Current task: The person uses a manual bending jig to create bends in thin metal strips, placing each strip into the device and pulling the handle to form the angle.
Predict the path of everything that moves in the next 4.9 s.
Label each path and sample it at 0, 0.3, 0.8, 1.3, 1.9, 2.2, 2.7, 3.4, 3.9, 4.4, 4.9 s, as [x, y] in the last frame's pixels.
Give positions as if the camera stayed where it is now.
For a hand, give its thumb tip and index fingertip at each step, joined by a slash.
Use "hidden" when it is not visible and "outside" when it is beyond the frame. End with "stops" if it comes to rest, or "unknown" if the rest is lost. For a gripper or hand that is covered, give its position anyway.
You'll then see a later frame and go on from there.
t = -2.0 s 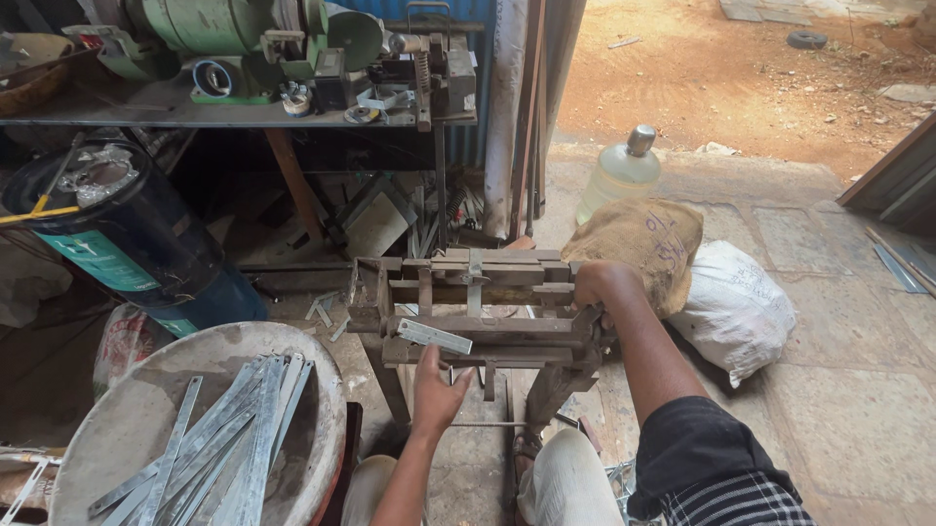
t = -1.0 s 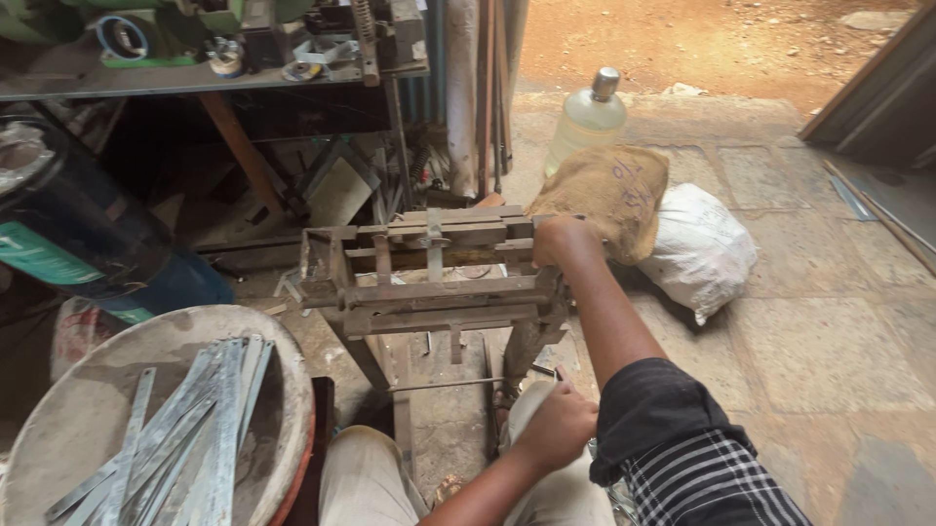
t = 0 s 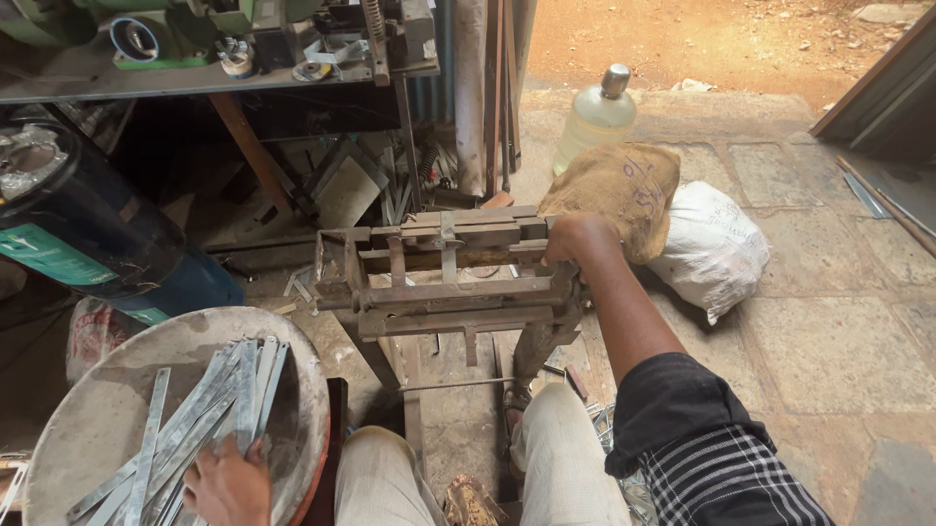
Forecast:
galvanized metal strip: [246, 416] [244, 419] [259, 422] [416, 394] [417, 333] [416, 335] [418, 337] [411, 347] [411, 317] [351, 400] [413, 374]
bending jig handle: [565, 276] [565, 277] [567, 279] [569, 276] [564, 275] [564, 276] [572, 285] [567, 298] [563, 273] stops
left hand: [254, 443]/[226, 439] [252, 447]/[234, 442] [276, 431]/[275, 426] [419, 402]/[429, 398] [422, 327]/[433, 336] [421, 327]/[434, 335] [422, 327]/[435, 333] [388, 342]/[387, 324] [428, 318]/[417, 318] [372, 415]/[377, 407] [417, 389]/[428, 400]
right hand: [547, 265]/[566, 259] [545, 261]/[568, 261] [551, 262]/[571, 263] [549, 263]/[571, 258] [548, 265]/[568, 260] [548, 264]/[568, 258] [551, 293]/[575, 279] [553, 318]/[571, 304] [547, 268]/[564, 265] [555, 255]/[568, 261] [553, 258]/[568, 260]

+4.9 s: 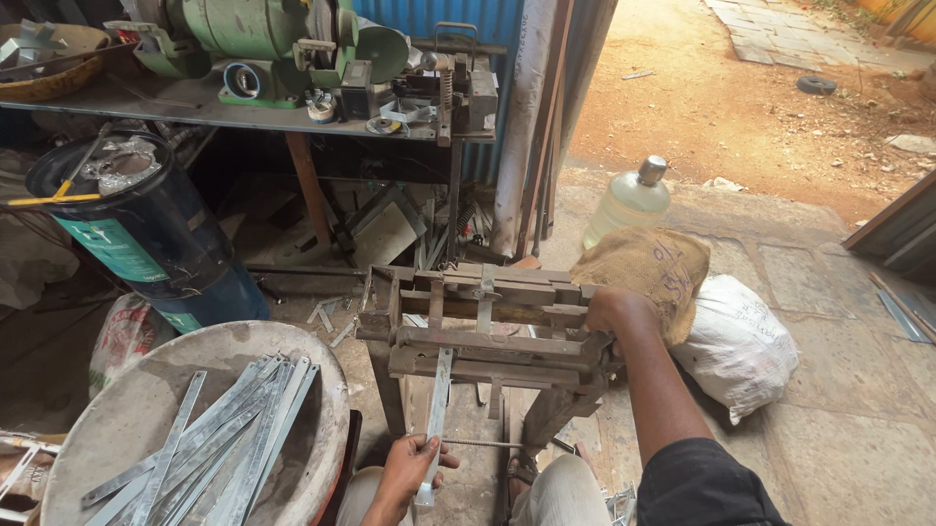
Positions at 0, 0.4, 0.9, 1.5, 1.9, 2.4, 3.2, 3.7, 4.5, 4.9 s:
galvanized metal strip: [436, 421] [446, 369] [449, 354] [449, 352] [447, 359] [452, 337] [491, 455] hidden hidden hidden
bending jig handle: [595, 345] [596, 344] [595, 345] [596, 346] [591, 378] [604, 355] [596, 343] stops
left hand: [436, 437]/[445, 450] [448, 382]/[457, 395] [451, 366]/[456, 380] [452, 365]/[458, 380] [416, 371]/[429, 380] [425, 369]/[425, 349] [504, 518]/[523, 508] outside/[678, 506] [276, 473]/[243, 465] [260, 477]/[254, 469]
right hand: [587, 326]/[601, 330] [587, 325]/[601, 330] [586, 326]/[602, 328] [594, 332]/[606, 327] [589, 394]/[601, 391] [588, 353]/[605, 347] [587, 331]/[599, 337] stops

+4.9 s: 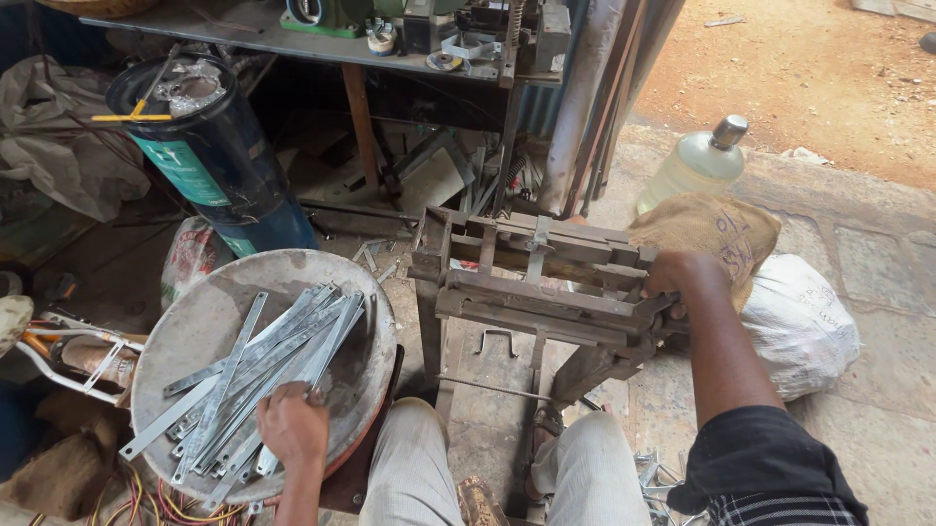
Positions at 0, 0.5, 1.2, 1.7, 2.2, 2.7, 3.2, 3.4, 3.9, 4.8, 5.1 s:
galvanized metal strip: [310, 374] [315, 377] [481, 380] [494, 334] [495, 323] [496, 322] [496, 318] [497, 317] [495, 314] [498, 324] [489, 317]
left hand: [310, 395]/[305, 387] [332, 379]/[339, 380] [475, 417]/[484, 416] [495, 346]/[501, 352] [493, 334]/[503, 341] [494, 329]/[501, 337] [494, 323]/[502, 331] [494, 321]/[503, 332] [492, 320]/[502, 331] [485, 322]/[490, 301] [502, 322]/[497, 323]
right hand: [646, 293]/[657, 303] [645, 294]/[658, 305] [646, 292]/[661, 298] [646, 294]/[660, 296] [645, 295]/[660, 299] [648, 295]/[662, 299] [648, 295]/[662, 298] [646, 295]/[661, 296] [647, 306]/[665, 299] [644, 312]/[664, 307] [641, 297]/[658, 304]

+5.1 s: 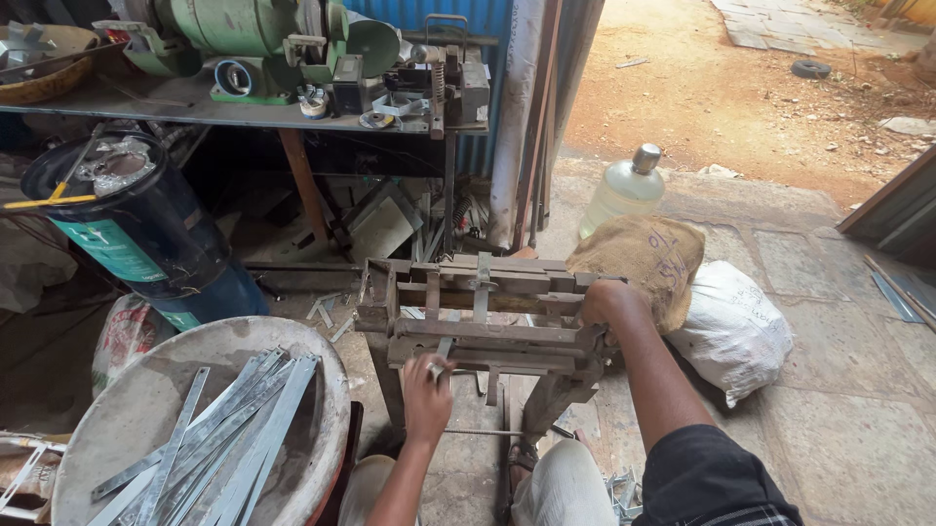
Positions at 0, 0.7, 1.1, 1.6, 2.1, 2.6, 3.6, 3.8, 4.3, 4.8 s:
galvanized metal strip: [439, 361] [440, 409] [446, 344] [442, 351] [442, 347] [442, 348] [446, 322] [443, 323] [507, 500] hidden
left hand: [452, 365]/[447, 366] [435, 428]/[444, 435] [440, 365]/[453, 372] [439, 369]/[452, 375] [441, 366]/[452, 372] [440, 365]/[452, 370] [431, 369]/[435, 340] [451, 360]/[447, 347] outside/[527, 520] [618, 481]/[634, 445]

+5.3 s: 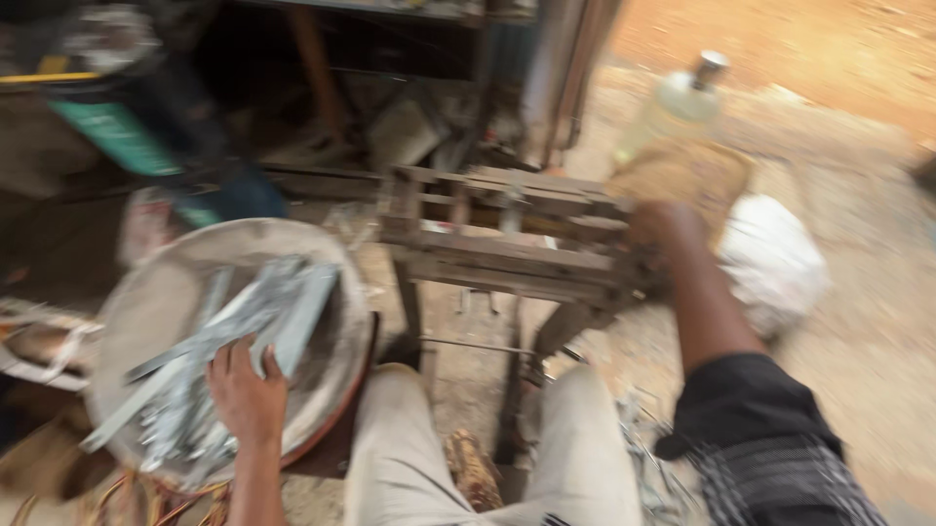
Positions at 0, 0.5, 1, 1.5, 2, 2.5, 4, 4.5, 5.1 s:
galvanized metal strip: hidden [290, 337] [372, 324] [456, 325] [463, 310] [469, 286] [475, 302] [470, 292] [420, 340]
bending jig handle: [638, 260] [632, 261] [630, 264] [633, 265] [631, 264] [631, 264] [627, 301] [635, 281] [630, 266]
left hand: [275, 350]/[254, 338] [295, 365]/[281, 357] [374, 357]/[382, 365] [450, 364]/[459, 365] [462, 333]/[472, 338] [474, 283]/[482, 294] [443, 286]/[450, 293] [457, 290]/[469, 262] [426, 336]/[424, 318]
right hand: [622, 247]/[635, 245] [630, 251]/[640, 255] [626, 249]/[636, 252] [628, 250]/[643, 259] [625, 248]/[641, 254] [625, 250]/[641, 253] [620, 317]/[633, 308] [627, 276]/[634, 274] [627, 248]/[640, 253]

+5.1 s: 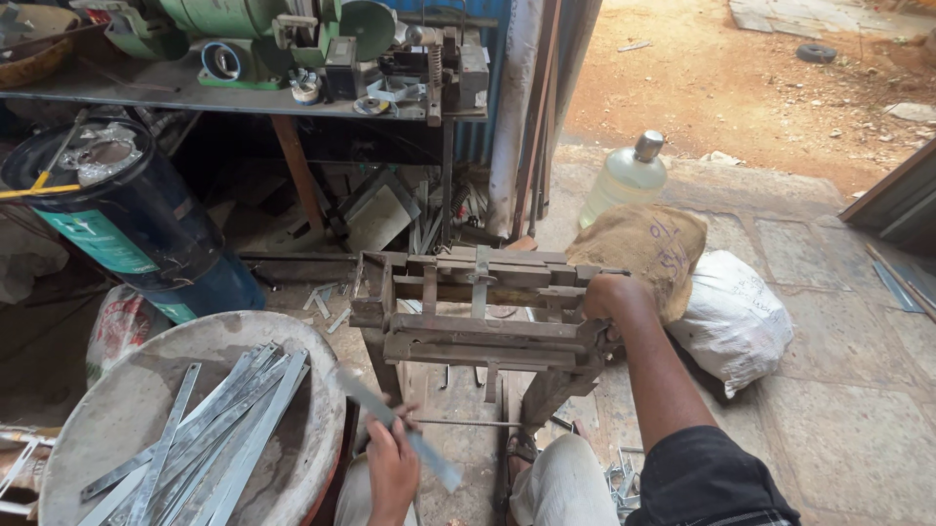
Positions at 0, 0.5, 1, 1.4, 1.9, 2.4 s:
galvanized metal strip: [395, 427] [440, 407] [446, 344] [446, 342] [442, 341] [444, 324]
bending jig handle: [592, 332] [592, 333] [595, 332] [595, 330] [594, 353] [594, 339]
left hand: [401, 421]/[398, 402] [438, 422]/[452, 433] [447, 360]/[458, 371] [448, 362]/[459, 369] [429, 359]/[445, 369] [422, 374]/[422, 343]
right hand: [587, 315]/[600, 318] [586, 315]/[600, 320] [589, 316]/[602, 319] [589, 316]/[602, 323] [593, 354]/[593, 351] [583, 348]/[593, 342]

